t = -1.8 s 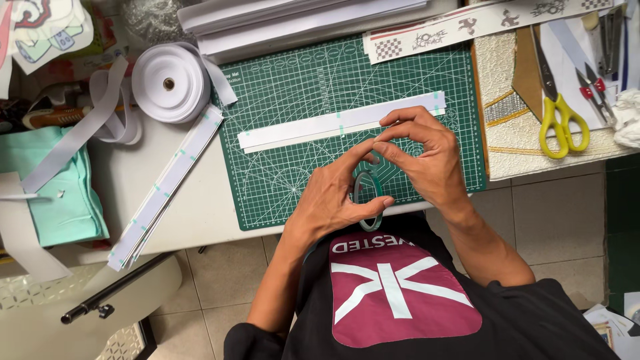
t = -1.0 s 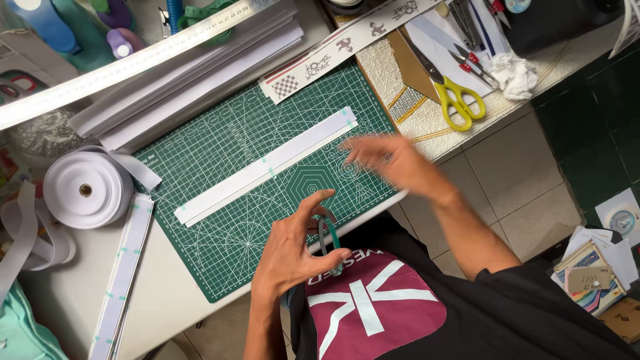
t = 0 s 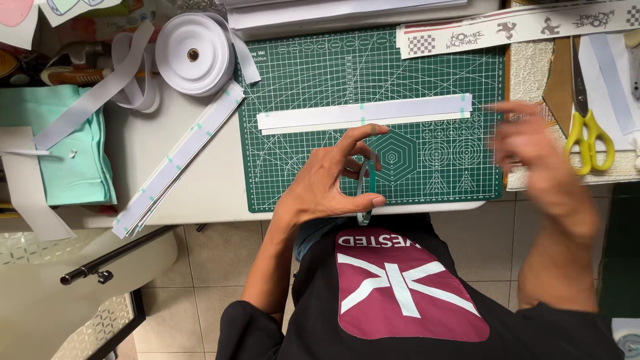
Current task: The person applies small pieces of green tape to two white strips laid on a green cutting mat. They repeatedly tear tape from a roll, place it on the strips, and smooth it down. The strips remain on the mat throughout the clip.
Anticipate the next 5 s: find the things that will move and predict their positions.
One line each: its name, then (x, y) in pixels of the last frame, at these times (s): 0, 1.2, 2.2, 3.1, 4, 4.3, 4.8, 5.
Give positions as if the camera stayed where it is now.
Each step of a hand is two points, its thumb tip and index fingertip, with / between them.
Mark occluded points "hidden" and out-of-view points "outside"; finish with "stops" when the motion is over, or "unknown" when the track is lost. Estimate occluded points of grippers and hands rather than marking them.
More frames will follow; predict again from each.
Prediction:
green tape roll: (366, 192) (366, 204) (367, 206) (365, 180) (370, 203) (358, 196) (367, 195) (367, 196)
red-handled thread snips: (510, 140) (397, 160) (399, 163) (417, 147) (415, 137) (407, 149) (388, 160) (388, 160)
left hand: (383, 204)/(383, 127) (381, 221)/(382, 142) (384, 222)/(385, 144) (387, 209)/(373, 142) (385, 224)/(384, 149) (370, 209)/(368, 141) (380, 212)/(377, 144) (380, 213)/(377, 145)
right hand: (516, 136)/(491, 121) (396, 160)/(385, 167) (402, 160)/(389, 170) (386, 159)/(386, 157) (384, 156)/(382, 154) (412, 131)/(391, 159) (388, 152)/(389, 175) (386, 155)/(391, 177)

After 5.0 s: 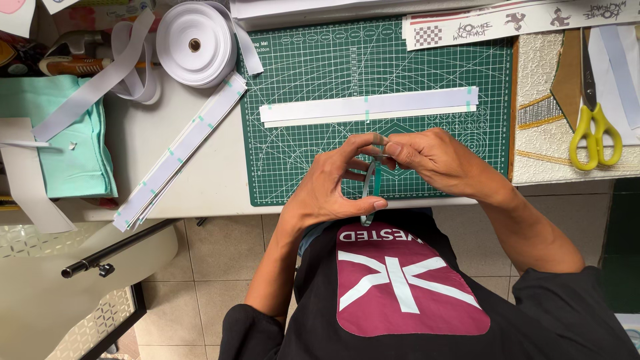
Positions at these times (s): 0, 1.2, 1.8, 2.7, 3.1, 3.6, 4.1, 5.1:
green tape roll: (372, 189) (372, 189) (369, 188) (366, 163) (381, 152) (576, 105) stops
red-handled thread snips: (394, 152) (391, 150) (395, 156) (423, 157) (422, 174) (554, 132) (574, 125) (620, 111)
left hand: (386, 206)/(383, 137) (385, 206)/(381, 136) (383, 205)/(381, 136) (384, 193)/(365, 122) (387, 185)/(363, 120) (363, 173)/(345, 137) (368, 183)/(345, 138) (395, 193)/(388, 146)
right hand: (392, 147)/(396, 170) (391, 149)/(390, 167) (395, 146)/(396, 166) (402, 176)/(392, 161) (398, 182)/(399, 168) (555, 135)/(557, 119) (571, 124)/(581, 117) (398, 158)/(408, 146)

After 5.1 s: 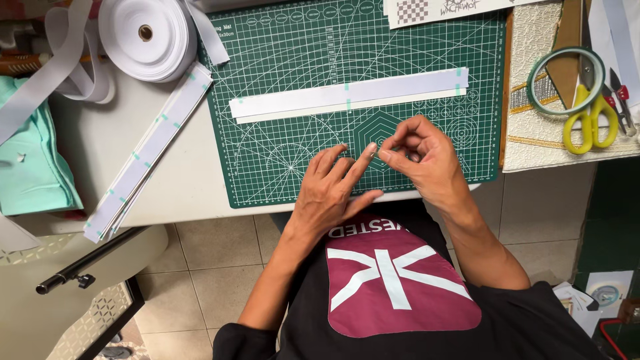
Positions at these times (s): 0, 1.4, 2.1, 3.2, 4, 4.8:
small piece of green tape: (374, 149) (455, 123) (433, 108) (300, 150) hidden hidden
left hand: (382, 191)/(372, 144) (379, 172)/(362, 118) (408, 102)/(413, 69) (283, 160)/(265, 143) (233, 157)/(226, 139) (237, 151)/(231, 131)
right hand: (383, 154)/(394, 140) (462, 134)/(465, 120) (453, 129)/(453, 115) (315, 152)/(312, 138) (231, 100)/(226, 84) (233, 93)/(228, 77)

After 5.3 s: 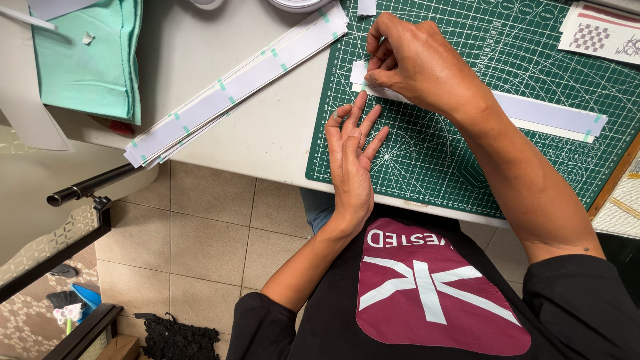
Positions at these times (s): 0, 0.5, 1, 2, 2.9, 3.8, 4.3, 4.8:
left hand: (353, 129)/(353, 106) (354, 130)/(353, 106) (353, 129)/(355, 106) (356, 77)/(339, 57) (357, 71)/(345, 47) stops
right hand: (364, 70)/(372, 47) (364, 67)/(370, 48) (359, 71)/(368, 49) (360, 72)/(372, 54) (360, 69)/(369, 50) (367, 76)/(366, 57) (376, 109)/(361, 84) (376, 110)/(363, 86)

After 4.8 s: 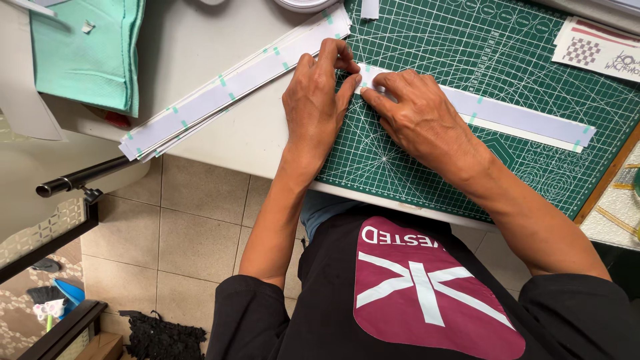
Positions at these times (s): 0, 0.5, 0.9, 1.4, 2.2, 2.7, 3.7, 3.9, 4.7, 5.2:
small piece of green tape: hidden hidden hidden hidden hidden (520, 174) (533, 202) (556, 204) (568, 177) (566, 170)
left hand: (358, 75)/(347, 55) (359, 78)/(349, 58) (359, 79)/(349, 58) (358, 78)/(347, 59) (368, 84)/(363, 67) (498, 208)/(525, 174) (499, 188)/(546, 174) (513, 180)/(543, 149) (536, 177)/(542, 133) (536, 176)/(543, 130)
right hand: (377, 114)/(365, 92) (388, 103)/(378, 86) (368, 89)/(375, 85) (362, 84)/(375, 84) (456, 222)/(454, 210) (532, 204)/(530, 190) (537, 201)/(563, 197) (561, 205)/(584, 198) (581, 176)/(583, 164) (542, 151)/(569, 119)

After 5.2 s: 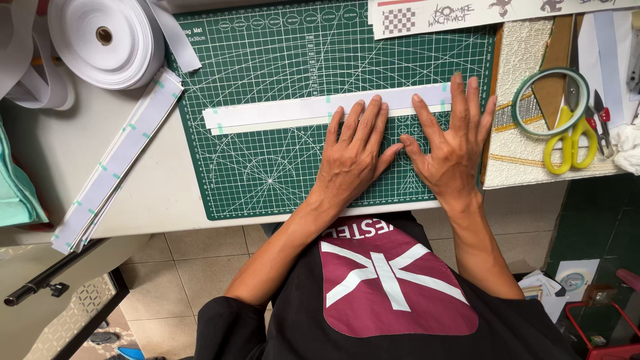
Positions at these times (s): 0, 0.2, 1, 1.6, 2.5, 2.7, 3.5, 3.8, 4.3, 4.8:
small piece of green tape: (416, 134) (413, 132) (398, 123) (382, 114) (380, 117) (379, 117) (382, 116) (381, 117) hidden hidden
left hand: (402, 145)/(386, 103) (403, 145)/(387, 103) (378, 101)/(385, 100) (381, 100)/(384, 95) (384, 100)/(382, 94) stops
right hand: (387, 125)/(401, 85) (388, 122)/(401, 86) (418, 130)/(417, 116) (406, 124)/(408, 117) (405, 122)/(407, 116) (406, 122)/(407, 115) (413, 127)/(412, 118) (420, 127)/(413, 121) (401, 133)/(404, 113) (377, 135)/(374, 102)

